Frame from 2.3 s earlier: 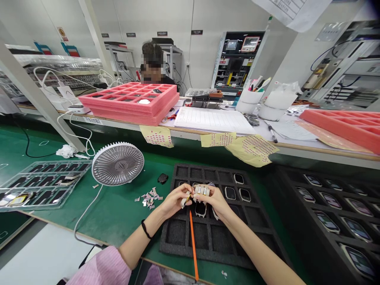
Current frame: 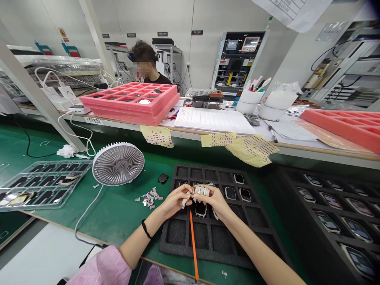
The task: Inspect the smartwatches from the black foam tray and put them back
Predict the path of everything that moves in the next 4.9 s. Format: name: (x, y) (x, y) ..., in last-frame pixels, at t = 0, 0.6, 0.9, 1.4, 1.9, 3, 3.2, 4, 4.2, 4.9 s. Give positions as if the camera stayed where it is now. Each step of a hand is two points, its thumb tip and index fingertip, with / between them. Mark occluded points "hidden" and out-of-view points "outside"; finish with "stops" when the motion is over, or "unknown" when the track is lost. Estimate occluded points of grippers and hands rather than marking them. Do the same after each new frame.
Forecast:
silver smartwatch: (185, 201) (186, 169) (187, 169) (182, 169) stops
stack of silver smartwatches: (202, 191) (210, 183) (211, 183) (212, 181) (210, 171) hidden hidden hidden hidden hidden
left hand: (191, 196)/(191, 194) (188, 171)/(191, 172) (189, 172)/(192, 172) (213, 191)/(218, 177) (209, 177)/(211, 168) (200, 174)/(202, 167) (202, 175)/(202, 166) (214, 173)/(220, 171) (237, 180)/(242, 177) (247, 198)/(251, 190)
right hand: (194, 197)/(194, 189) (203, 184)/(201, 178) (204, 185)/(203, 179) (209, 179)/(204, 177) (217, 168)/(216, 163) (223, 167)/(220, 170) (218, 169)/(216, 170) (254, 168)/(246, 165) (253, 169)/(247, 167) (259, 169)/(251, 167)

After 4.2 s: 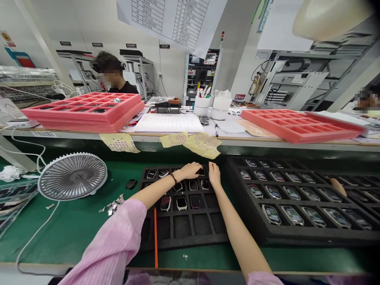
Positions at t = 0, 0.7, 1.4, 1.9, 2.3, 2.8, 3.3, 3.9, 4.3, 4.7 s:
stack of silver smartwatches: hidden (206, 183) (197, 181) (195, 186) (193, 181) (180, 185) (179, 183) (169, 181) stops
left hand: (198, 175)/(202, 172) (205, 189)/(208, 181) (196, 189)/(200, 184) (192, 189)/(200, 185) (191, 187)/(195, 178) (177, 190)/(180, 183) (178, 189)/(180, 178) (173, 173)/(174, 174) stops
right hand: (211, 164)/(207, 163) (214, 163)/(210, 162) (215, 162)/(211, 161) (212, 162)/(208, 161) (211, 162)/(207, 162) (208, 162)/(203, 163) (193, 168)/(191, 168) (176, 180)/(172, 176) (176, 182)/(170, 177) (179, 180)/(172, 177)

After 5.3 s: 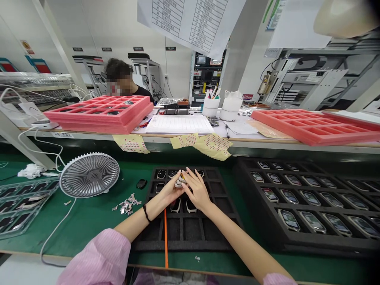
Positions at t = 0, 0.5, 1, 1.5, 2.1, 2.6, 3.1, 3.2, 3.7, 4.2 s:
stack of silver smartwatches: (180, 182) (185, 177) (192, 184) (183, 195) (151, 198) (104, 198) (133, 197) (145, 198) (163, 203) (163, 212)
left hand: (181, 171)/(184, 175) (191, 185)/(189, 174) (189, 188)/(192, 181) (176, 197)/(184, 186) (120, 191)/(117, 180) unknown
right hand: (184, 185)/(180, 171) (201, 173)/(196, 163) (198, 174)/(193, 169) (177, 195)/(175, 181) (147, 192)/(142, 187) (102, 184)/(91, 191) (132, 185)/(123, 187) (145, 186)/(137, 187) (161, 200)/(163, 188) (161, 213)/(160, 197)

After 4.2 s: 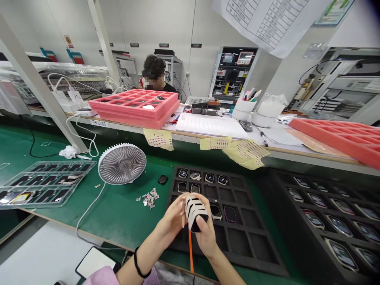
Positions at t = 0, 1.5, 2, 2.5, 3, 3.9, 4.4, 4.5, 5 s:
left hand: (184, 202)/(190, 199) (156, 196)/(156, 196) (154, 191)/(155, 193) (168, 194)/(176, 191) (186, 203)/(188, 201) (190, 203)/(193, 204) (191, 203)/(195, 203) (191, 205)/(194, 199) (185, 206)/(189, 197)
right hand: (197, 215)/(192, 197) (199, 202)/(195, 192) (200, 202)/(194, 193) (198, 201)/(193, 191) (198, 201)/(194, 193) (194, 209)/(199, 194) (195, 215)/(200, 196) (198, 216)/(201, 196) (194, 210)/(190, 193)

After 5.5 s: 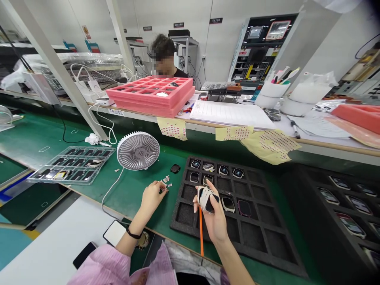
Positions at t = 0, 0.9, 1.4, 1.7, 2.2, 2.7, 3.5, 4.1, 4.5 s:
left hand: (166, 189)/(166, 190) (199, 192)/(200, 200) (203, 194)/(204, 200) (205, 199)/(207, 189) (201, 198)/(203, 190) (165, 187)/(165, 185) (167, 183)/(168, 183) (171, 184)/(172, 186) (202, 196)/(201, 193)
right hand: (211, 194)/(208, 180) (214, 196)/(212, 180) (214, 195)/(216, 180) (215, 202)/(213, 180) (210, 198)/(207, 181) (218, 193)/(214, 179) (216, 193)/(213, 179) stops

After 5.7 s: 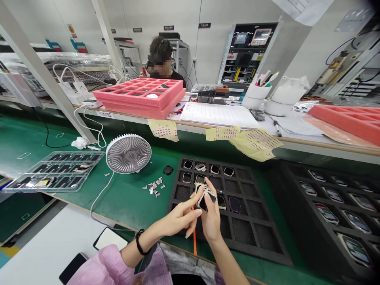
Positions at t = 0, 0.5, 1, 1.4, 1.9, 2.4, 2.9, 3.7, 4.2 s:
stack of silver smartwatches: (205, 197) (203, 196) (201, 188) (200, 183) (211, 178) (208, 180) stops
silver smartwatch: hidden hidden hidden hidden (189, 176) (188, 180) (190, 182) stops
left hand: (201, 211)/(203, 189) (195, 205)/(205, 185) (205, 195)/(209, 177) (205, 191)/(208, 173) (200, 180)/(197, 165) (192, 172)/(196, 166) (194, 177)/(198, 168) stops
right hand: (207, 194)/(207, 180) (200, 193)/(214, 177) (203, 190)/(206, 169) (199, 186)/(196, 179) (206, 177)/(204, 174) (203, 178)/(202, 176) stops

